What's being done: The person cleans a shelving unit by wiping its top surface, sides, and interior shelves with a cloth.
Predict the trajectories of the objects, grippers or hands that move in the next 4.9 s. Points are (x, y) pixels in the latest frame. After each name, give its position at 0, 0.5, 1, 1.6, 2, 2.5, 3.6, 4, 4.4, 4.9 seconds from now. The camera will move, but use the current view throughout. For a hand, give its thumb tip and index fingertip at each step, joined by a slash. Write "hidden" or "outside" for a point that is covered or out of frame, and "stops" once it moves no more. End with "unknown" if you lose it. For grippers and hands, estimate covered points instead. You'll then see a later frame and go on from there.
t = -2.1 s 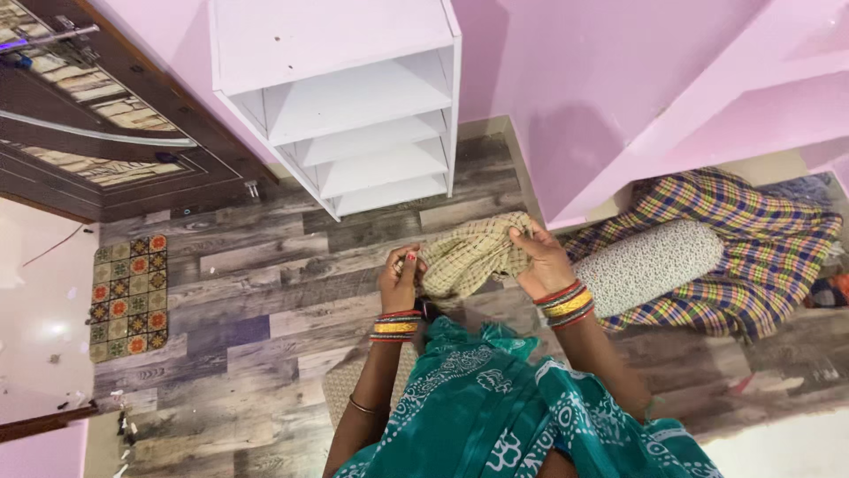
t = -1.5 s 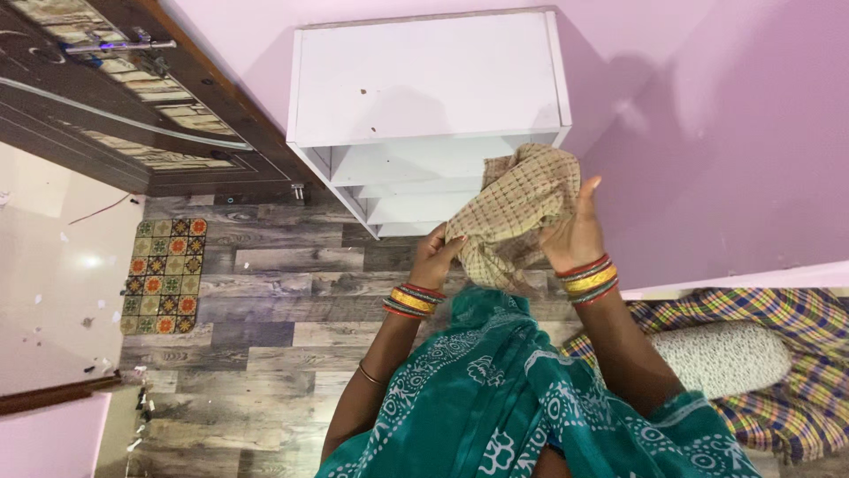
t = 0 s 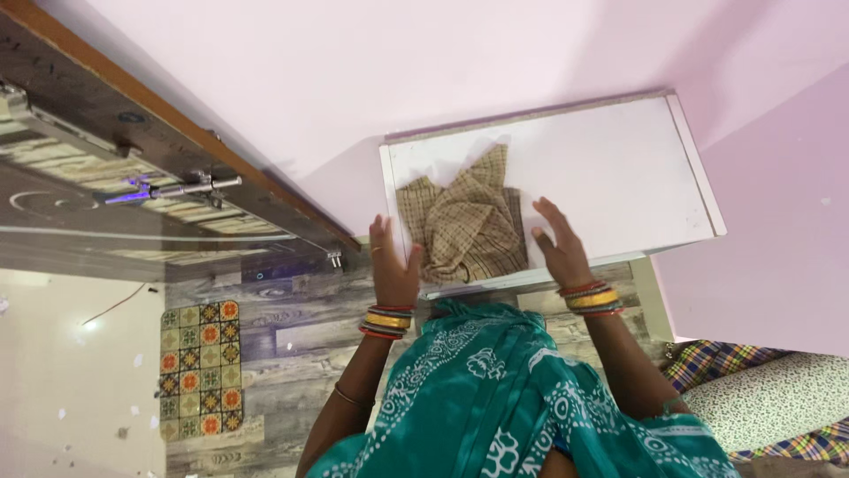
beige checked cloth: (464, 223) (438, 203) (438, 224) (443, 211) (463, 170) (427, 150) (431, 197) (465, 210) (464, 200) (485, 230)
left hand: (418, 242)/(397, 222) (430, 259)/(411, 226) (445, 281)/(430, 242) (436, 254)/(422, 222) (458, 198)/(435, 167) (429, 179)/(404, 147) (433, 245)/(426, 213) (450, 248)/(434, 208) (466, 240)/(442, 198) (465, 256)/(470, 232)
right hand: (530, 233)/(531, 211) (428, 259)/(418, 225) (454, 279)/(439, 251) (445, 255)/(431, 221) (460, 195)/(458, 168) (429, 170)/(421, 142) (428, 227)/(424, 195) (452, 243)/(458, 211) (462, 231)/(461, 200) (492, 251)/(479, 227)

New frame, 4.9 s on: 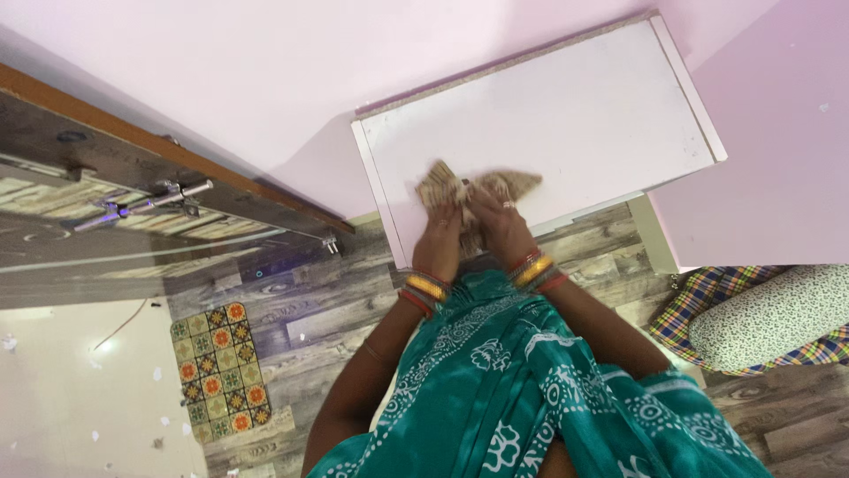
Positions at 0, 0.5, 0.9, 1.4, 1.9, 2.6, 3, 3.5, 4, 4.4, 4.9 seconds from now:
beige checked cloth: (472, 199) (485, 208) (472, 183) (442, 173) (436, 186) (425, 184) (425, 140) (399, 121) (418, 169) (468, 148) (489, 153)
left hand: (456, 229)/(458, 204) (461, 231)/(462, 207) (450, 213)/(440, 174) (449, 223)/(432, 191) (455, 258)/(439, 202) (435, 243)/(412, 200) (431, 175)/(416, 135) (411, 150)/(386, 115) (436, 200)/(411, 165) (482, 182)/(472, 144) (517, 183)/(489, 149)
right hand: (483, 220)/(466, 198) (479, 248)/(478, 211) (500, 202)/(485, 170) (455, 224)/(435, 197) (459, 242)/(441, 209) (436, 226)/(420, 201) (436, 166)/(426, 134) (410, 151)/(396, 124) (437, 193)/(423, 163) (491, 172)/(488, 139) (520, 181)/(506, 150)

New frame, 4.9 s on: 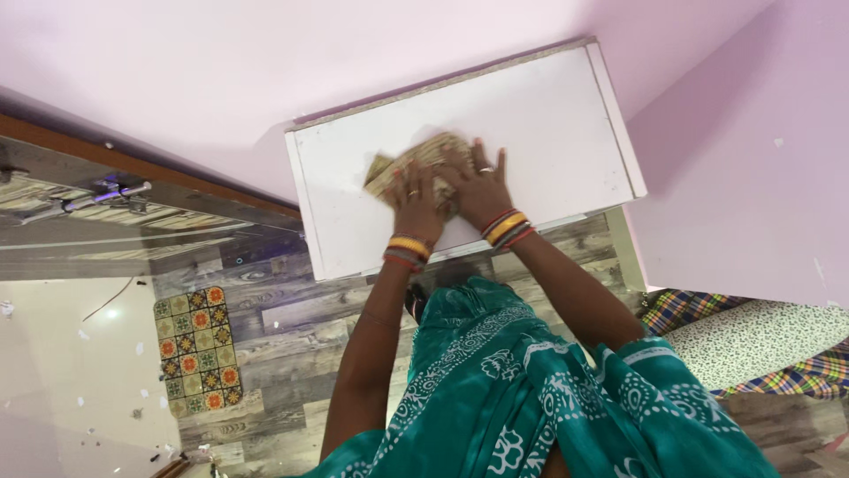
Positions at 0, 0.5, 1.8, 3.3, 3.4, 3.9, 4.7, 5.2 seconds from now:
beige checked cloth: (422, 170) (445, 193) (412, 133) (527, 88) (540, 107) (555, 61) (591, 150) (597, 161)
left hand: (448, 201)/(424, 166) (470, 226)/(444, 189) (432, 167)/(405, 132) (538, 129)/(530, 87) (539, 145)/(540, 103) (578, 97)/(558, 60) (596, 193)/(581, 149) (604, 197)/(592, 156)
right hand: (451, 200)/(438, 168) (472, 213)/(456, 186) (432, 161)/(420, 131) (548, 122)/(546, 86) (553, 147)/(556, 107) (584, 80)/(573, 59) (604, 184)/(596, 149) (615, 192)/(610, 157)

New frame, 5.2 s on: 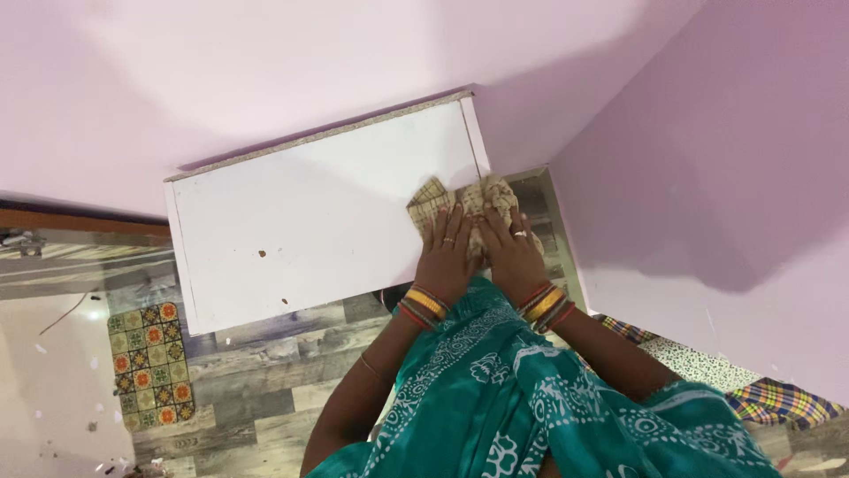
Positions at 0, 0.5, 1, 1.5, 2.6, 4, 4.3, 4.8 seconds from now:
beige checked cloth: (470, 218) (443, 195) (374, 202) (312, 241) (232, 278) (211, 183) (223, 224) (240, 274)
left hand: (477, 253)/(464, 212) (460, 240)/(439, 203) (390, 242)/(365, 208) (322, 276)/(300, 242) (239, 309)/(220, 286) (241, 216)/(217, 189) (248, 254)/(221, 227) (267, 306)/(244, 275)
right hand: (486, 249)/(480, 214) (466, 229)/(460, 198) (392, 237)/(378, 212) (329, 270)/(315, 246) (259, 304)/(237, 285) (233, 207)/(214, 184) (242, 242)/(224, 225) (275, 301)/(253, 275)

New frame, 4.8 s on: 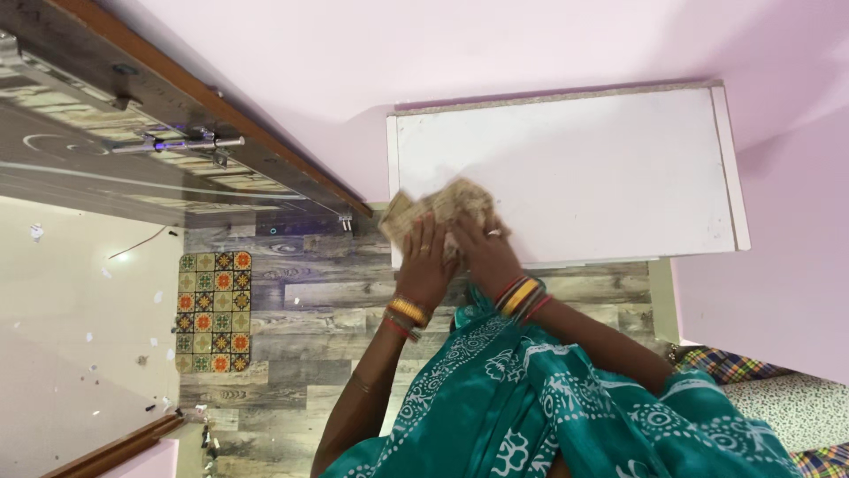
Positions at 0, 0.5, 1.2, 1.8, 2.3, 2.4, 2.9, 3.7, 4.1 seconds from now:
beige checked cloth: (440, 218) (503, 206) (553, 219) (626, 203) (617, 134) (634, 155) (672, 124) (701, 196) (688, 161)
left hand: (459, 256)/(443, 219) (507, 241)/(501, 204) (562, 256)/(553, 222) (639, 257)/(616, 209) (619, 180)/(598, 140) (626, 193)/(611, 159) (669, 168)/(662, 126) (687, 242)/(695, 200) (686, 208)/(681, 158)
right hand: (468, 252)/(455, 220) (521, 242)/(517, 210) (568, 259)/(565, 225) (635, 243)/(635, 205) (634, 166)/(637, 134) (643, 185)/(642, 153) (683, 158)/(690, 127) (715, 245)/(712, 206) (691, 206)/(703, 168)

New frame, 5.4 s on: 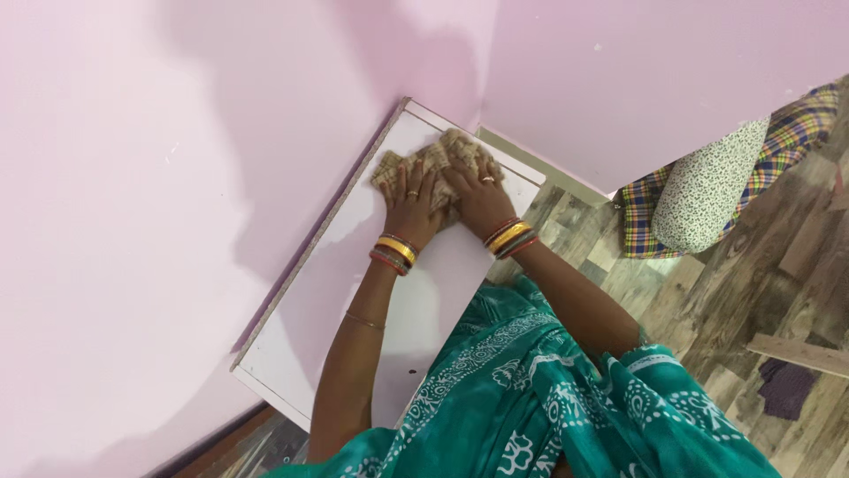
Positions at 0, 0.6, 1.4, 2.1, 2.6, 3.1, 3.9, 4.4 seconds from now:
beige checked cloth: (432, 170) (415, 130) (460, 174) (480, 196) (429, 197) (378, 217) (357, 228) (319, 259)
left hand: (441, 211)/(428, 172) (425, 174)/(407, 138) (462, 214)/(454, 175) (487, 244)/(475, 202) (439, 237)/(417, 201) (400, 251)/(370, 221) (382, 265)/(351, 239) (349, 283)/(314, 267)
right hand: (452, 203)/(446, 172) (441, 164)/(425, 137) (479, 208)/(471, 174) (502, 240)/(493, 202) (457, 230)/(439, 200) (410, 242)/(386, 217) (393, 252)/(369, 232) (349, 270)/(324, 253)

